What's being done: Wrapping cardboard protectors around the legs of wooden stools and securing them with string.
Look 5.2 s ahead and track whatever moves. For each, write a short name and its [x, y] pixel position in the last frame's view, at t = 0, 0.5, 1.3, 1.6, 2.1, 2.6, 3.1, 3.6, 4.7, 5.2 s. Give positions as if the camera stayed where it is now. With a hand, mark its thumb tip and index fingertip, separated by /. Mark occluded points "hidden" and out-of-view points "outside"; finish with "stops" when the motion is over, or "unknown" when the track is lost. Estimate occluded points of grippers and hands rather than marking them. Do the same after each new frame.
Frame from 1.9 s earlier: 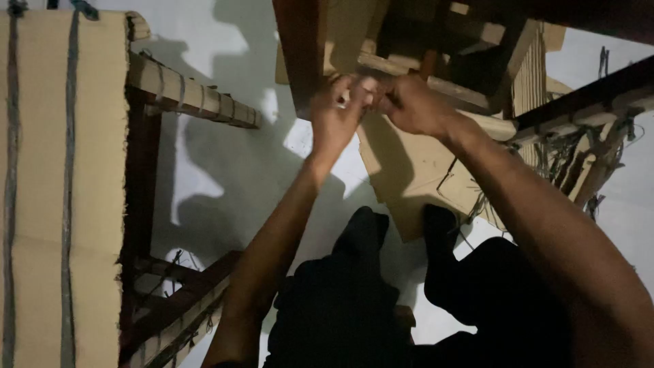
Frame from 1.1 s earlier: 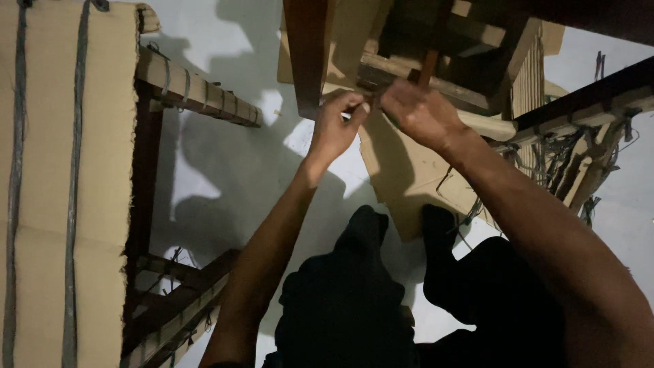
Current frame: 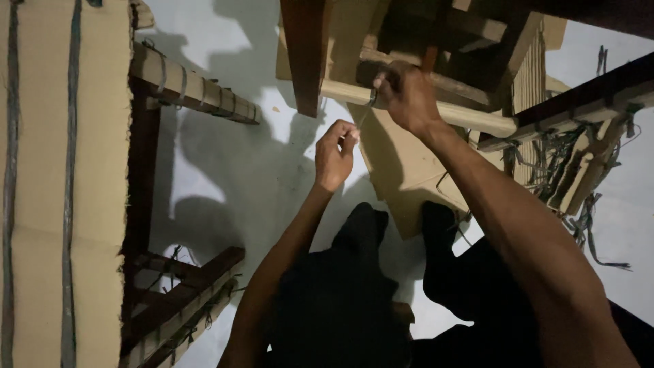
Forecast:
dark grey raffia string: [372, 99] [377, 93] [378, 105] [372, 101] [367, 102] [369, 101] [374, 103] [386, 131] stops
left hand: [354, 132]/[355, 130] [372, 87]/[365, 89] [376, 97]/[372, 79] [376, 100]/[362, 78] [363, 94]/[364, 89] [366, 96]/[367, 82] [363, 91]/[359, 88] [349, 104]/[353, 83] [360, 199]/[350, 185] [360, 167]/[370, 165]
right hand: [377, 83]/[385, 79] [373, 93]/[373, 91] [381, 98]/[384, 102] [378, 106]/[380, 91] [377, 101]/[385, 98] [377, 100]/[382, 96] [381, 109]/[387, 108] [383, 188]/[386, 173] [417, 186]/[423, 177] [364, 195]/[374, 178]

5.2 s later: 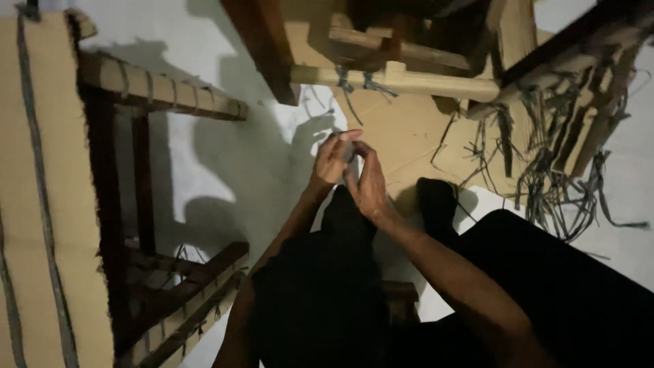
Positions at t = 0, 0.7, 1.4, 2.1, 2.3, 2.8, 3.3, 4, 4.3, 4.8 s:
dark grey raffia string: [349, 153] [343, 126] [335, 96] [331, 97] [332, 96] hidden hidden [314, 87] [320, 86] [336, 90]
left hand: [345, 136]/[357, 135] [327, 99]/[326, 88] [334, 104]/[344, 102] [325, 145]/[327, 146] [312, 138]/[314, 137] [355, 59]/[357, 55] [360, 49]/[353, 62] [304, 83]/[312, 89] [298, 95]/[304, 88] [311, 114]/[312, 125]
right hand: [348, 162]/[356, 144] [380, 44]/[378, 25] [352, 71]/[356, 66] [339, 124]/[330, 132] [337, 131]/[328, 137] [339, 106]/[340, 118] [355, 113]/[349, 118] [330, 87]/[320, 77] [327, 71]/[328, 65] [330, 48]/[336, 45]

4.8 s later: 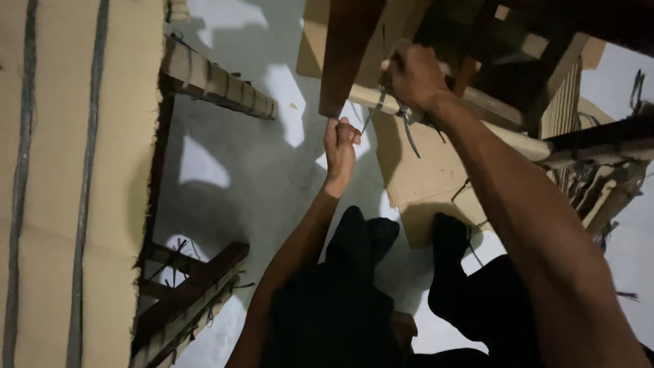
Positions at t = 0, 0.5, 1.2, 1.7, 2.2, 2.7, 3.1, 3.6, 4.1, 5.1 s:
dark grey raffia string: [379, 103] [377, 104] [386, 88] [378, 96] [384, 93] [382, 93] [383, 91] [385, 94] [377, 87] [372, 94]
left hand: [347, 120]/[344, 132] [366, 122]/[364, 126] [378, 106]/[381, 95] [372, 98]/[373, 106] [368, 106]/[368, 107] [361, 100]/[361, 102] [370, 102]/[371, 100] [377, 108]/[375, 110] [376, 91]/[374, 96] [369, 101]/[368, 87]
right hand: [387, 62]/[392, 60] [384, 95]/[379, 90] [388, 97]/[385, 95] [405, 104]/[394, 94] [402, 72]/[406, 69] [389, 70]/[399, 74] [400, 64]/[408, 72] [391, 74]/[395, 77] [388, 94]/[386, 86] [383, 101]/[382, 94]

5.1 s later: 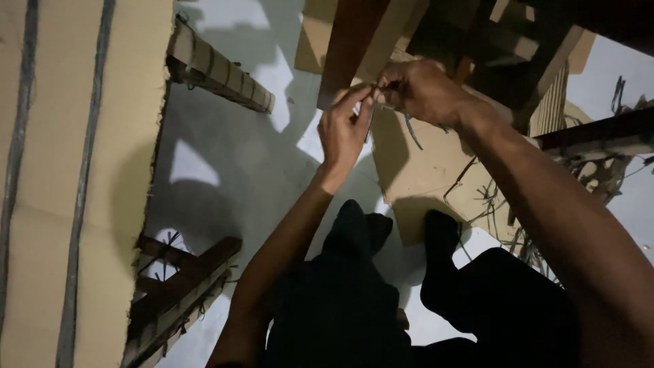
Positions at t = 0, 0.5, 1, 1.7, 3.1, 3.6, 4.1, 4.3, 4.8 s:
dark grey raffia string: [374, 91] [371, 92] [373, 89] [381, 94] [404, 126] stops
dark grey raffia string: hidden hidden hidden hidden hidden hidden [481, 253] [433, 231] [440, 189]
left hand: [369, 98]/[369, 85] [372, 98]/[368, 90] [366, 95]/[367, 83] [366, 100]/[363, 87] outside [393, 332]/[403, 318] [425, 309]/[429, 300] [472, 232]/[475, 228] [472, 162]/[469, 148]
right hand: [383, 99]/[382, 93] [382, 97]/[379, 86] [391, 96]/[386, 88] [405, 88]/[405, 80] [521, 240]/[522, 236] [531, 190]/[548, 170] [497, 246]/[491, 245] [438, 227]/[434, 226] [442, 168]/[441, 170]

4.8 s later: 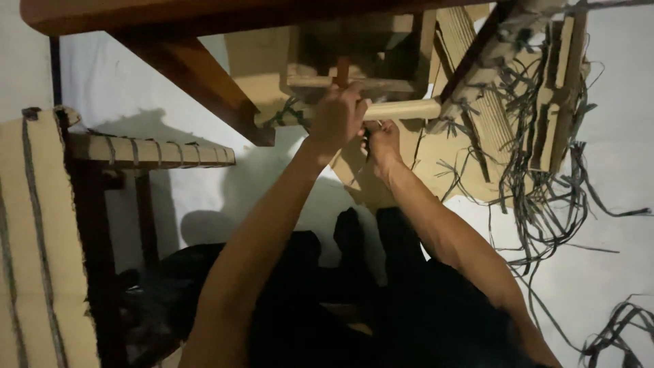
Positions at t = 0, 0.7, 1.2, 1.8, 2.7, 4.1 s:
dark grey raffia string: [367, 138] [364, 123] [368, 112] [373, 93] [371, 112] [361, 109]
left hand: [366, 100]/[362, 91] [370, 91]/[367, 89] [356, 113]/[367, 105] [369, 92]/[367, 85] [366, 99]/[370, 88] [355, 115]/[360, 124]
right hand: [365, 120]/[364, 122] [366, 122]/[361, 131] [383, 103]/[376, 116] [383, 124]/[378, 123] [358, 122]/[365, 94] [376, 123]/[366, 115]

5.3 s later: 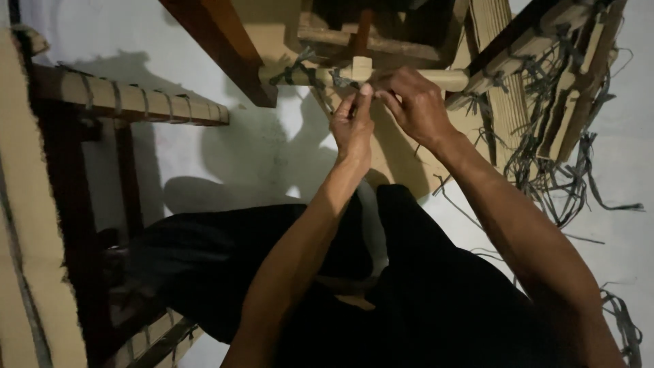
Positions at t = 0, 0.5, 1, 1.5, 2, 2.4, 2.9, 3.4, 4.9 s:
dark grey raffia string: [374, 90] [374, 92] [383, 81] [389, 77] [394, 71] [394, 65] [391, 81] [396, 82] [382, 82]
left hand: [364, 90]/[371, 95] [366, 98]/[371, 92] [377, 98]/[377, 91] [371, 110]/[370, 110] [389, 57]/[387, 68] [386, 82]/[387, 54] [383, 85]/[382, 62] [390, 91]/[377, 90] [377, 111]/[372, 119]
right hand: [380, 97]/[382, 91] [384, 101]/[386, 93] [393, 84]/[390, 83] [389, 68]/[389, 70] [394, 86]/[388, 80] [395, 74]/[396, 81] [405, 86]/[400, 77] [402, 82]/[405, 80] [410, 64]/[415, 68]

